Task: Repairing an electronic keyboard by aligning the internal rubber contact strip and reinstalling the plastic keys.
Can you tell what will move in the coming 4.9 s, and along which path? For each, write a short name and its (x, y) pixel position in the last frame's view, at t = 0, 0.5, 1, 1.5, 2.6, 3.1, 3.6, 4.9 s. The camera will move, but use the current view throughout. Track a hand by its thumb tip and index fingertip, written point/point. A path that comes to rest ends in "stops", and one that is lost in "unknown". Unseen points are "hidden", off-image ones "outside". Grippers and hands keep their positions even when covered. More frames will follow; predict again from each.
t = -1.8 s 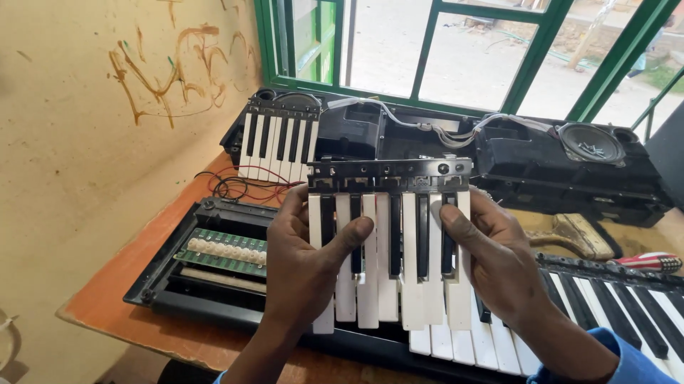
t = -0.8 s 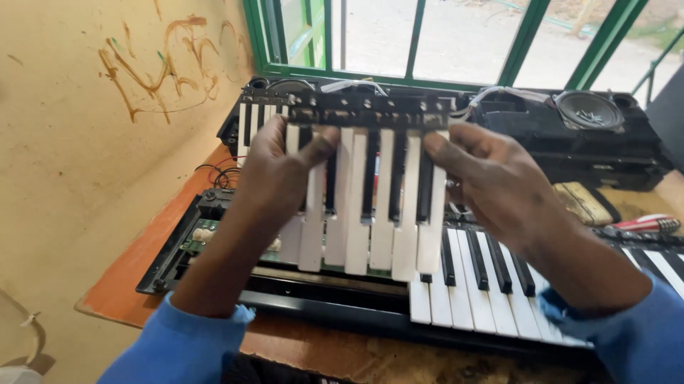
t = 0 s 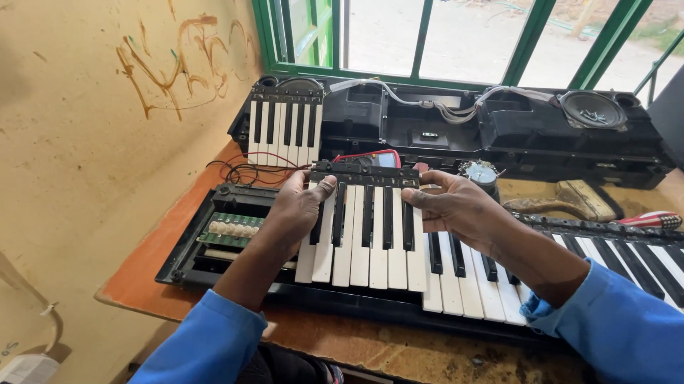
black and white piano key section: (366, 226) (362, 241) (361, 251) (360, 252) (270, 242) (260, 209) (300, 184) (296, 186)
translucent rubber contact strip: hidden hidden hidden hidden (356, 252) (351, 264) (361, 266) (387, 237)
left hand: (332, 177)/(315, 170) (332, 191)/(311, 176) (347, 195)/(312, 176) (340, 191)/(325, 185) (247, 190)/(252, 184) (237, 168)/(252, 173) (281, 146)/(278, 151) (365, 239)/(381, 228)
right hand: (405, 193)/(413, 175) (400, 205)/(411, 192) (398, 223)/(413, 230) (402, 216)/(412, 222) (401, 249)/(404, 244) (397, 255)/(398, 247) (394, 277)/(393, 259) (415, 211)/(411, 226)

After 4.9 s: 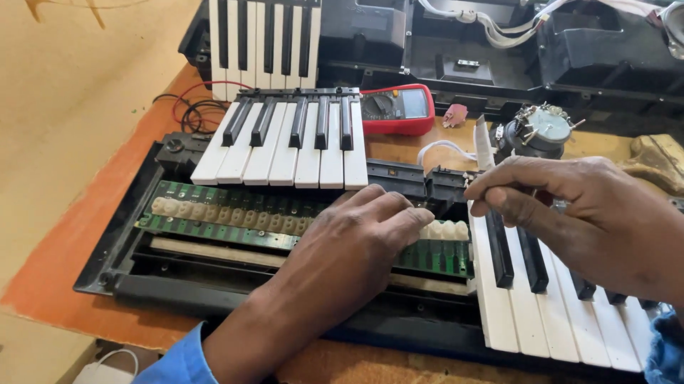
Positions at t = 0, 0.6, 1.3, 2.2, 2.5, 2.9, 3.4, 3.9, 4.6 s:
left hand: (403, 234)/(429, 217) (418, 229)/(433, 221) stops
right hand: (487, 192)/(467, 208) (473, 211)/(454, 212) (465, 240)/(450, 209) (469, 238)/(456, 216) (466, 239)/(449, 219) (463, 239)/(453, 221) (466, 241)/(453, 229) (462, 241)/(454, 229) (465, 241)/(447, 216)

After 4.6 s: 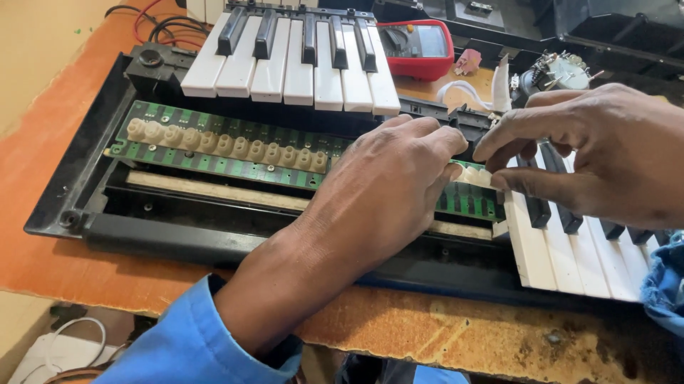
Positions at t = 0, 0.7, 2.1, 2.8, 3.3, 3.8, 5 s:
translucent rubber contact strip: (470, 176) (471, 177) (488, 187) (488, 185) (464, 184) (467, 173) (470, 167)
left hand: (456, 168)/(457, 158) (457, 172)/(440, 182) (485, 192)/(472, 186) (487, 190)/(462, 194) (463, 182)/(454, 178) (456, 169)/(447, 162) (461, 169)/(439, 167)
right hand: (492, 186)/(471, 161) (499, 183)/(482, 153) (576, 187)/(492, 179) (534, 174)/(494, 163) (491, 206)/(483, 181) (491, 197)/(470, 178) (492, 180)/(475, 163)

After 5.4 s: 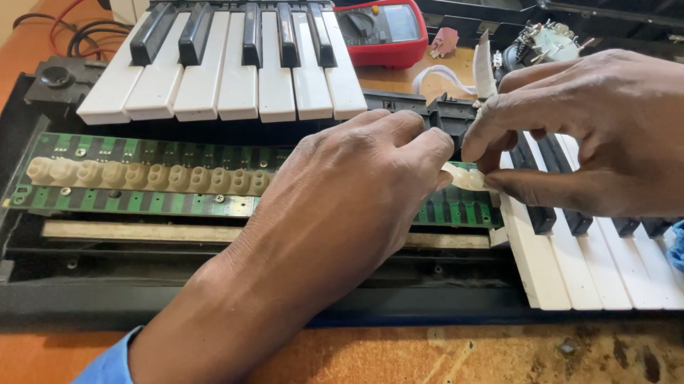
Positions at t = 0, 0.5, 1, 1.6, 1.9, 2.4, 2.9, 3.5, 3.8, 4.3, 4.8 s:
translucent rubber contact strip: (460, 176) (456, 177) (457, 177) (456, 178) (455, 181) (449, 185) (450, 184) (409, 182) (391, 182) (346, 164) (341, 168)
left hand: (444, 180)/(426, 172) (443, 180)/(414, 183) (439, 179)/(422, 178) (415, 174)/(419, 179) (421, 176)/(416, 181) (443, 193)/(412, 192) (435, 193)/(414, 195) (279, 137)/(306, 115) (183, 115)/(207, 80) (214, 158)/(222, 127) (239, 166)/(252, 136)
right hand: (487, 187)/(465, 167) (480, 191)/(474, 180) (481, 184)/(470, 177) (478, 198)/(475, 188) (475, 204)/(468, 193) (484, 200)/(460, 197) (492, 186)/(465, 171) (474, 178)/(462, 148) (382, 203)/(353, 165) (383, 158)/(337, 153) (381, 162)/(321, 148)

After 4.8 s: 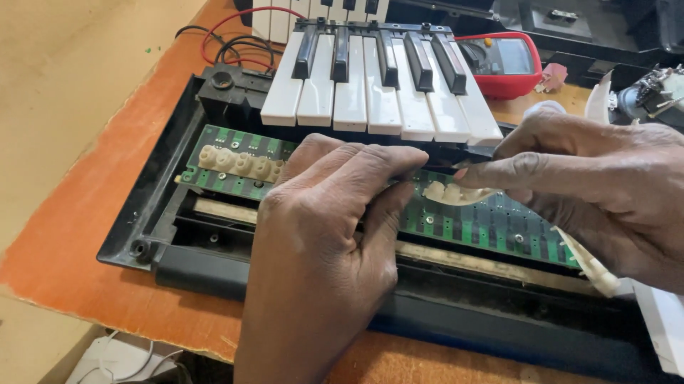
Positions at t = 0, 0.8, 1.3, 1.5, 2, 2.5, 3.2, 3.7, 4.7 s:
left hand: (406, 183)/(423, 158) (397, 222)/(448, 178) (402, 204)/(435, 175) (426, 193)/(433, 182) (424, 193)/(430, 192) (430, 197)/(431, 191) (437, 200)/(444, 188) (434, 200)/(442, 190) (430, 205)/(432, 204)
right hand: (526, 196)/(454, 173) (513, 193)/(454, 170) (508, 190)/(450, 169) (513, 184)/(450, 170) (515, 184)/(448, 166) (514, 185)/(451, 167) (521, 184)/(457, 159) (517, 184)/(455, 167) (508, 205)/(442, 187)

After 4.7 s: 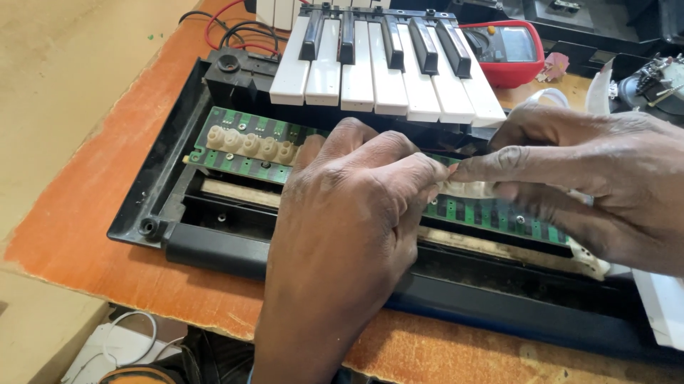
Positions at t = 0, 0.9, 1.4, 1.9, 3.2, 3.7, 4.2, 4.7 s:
translucent rubber contact strip: (479, 189) (488, 194) (537, 212) (517, 200) (462, 182) (535, 197) (519, 203) (534, 208)
left hand: (434, 184)/(436, 183) (430, 193)/(434, 184) (431, 191)/(436, 188) (421, 184)/(447, 160) (447, 181)/(441, 177) (444, 183)/(442, 171) (447, 192)/(441, 183) (467, 210)/(485, 195)
right hand: (510, 187)/(446, 170) (461, 213)/(441, 178) (463, 205)/(436, 185) (479, 216)/(445, 169) (488, 190)/(455, 168) (480, 204)/(459, 180) (501, 234)/(480, 170) (513, 240)/(489, 169)

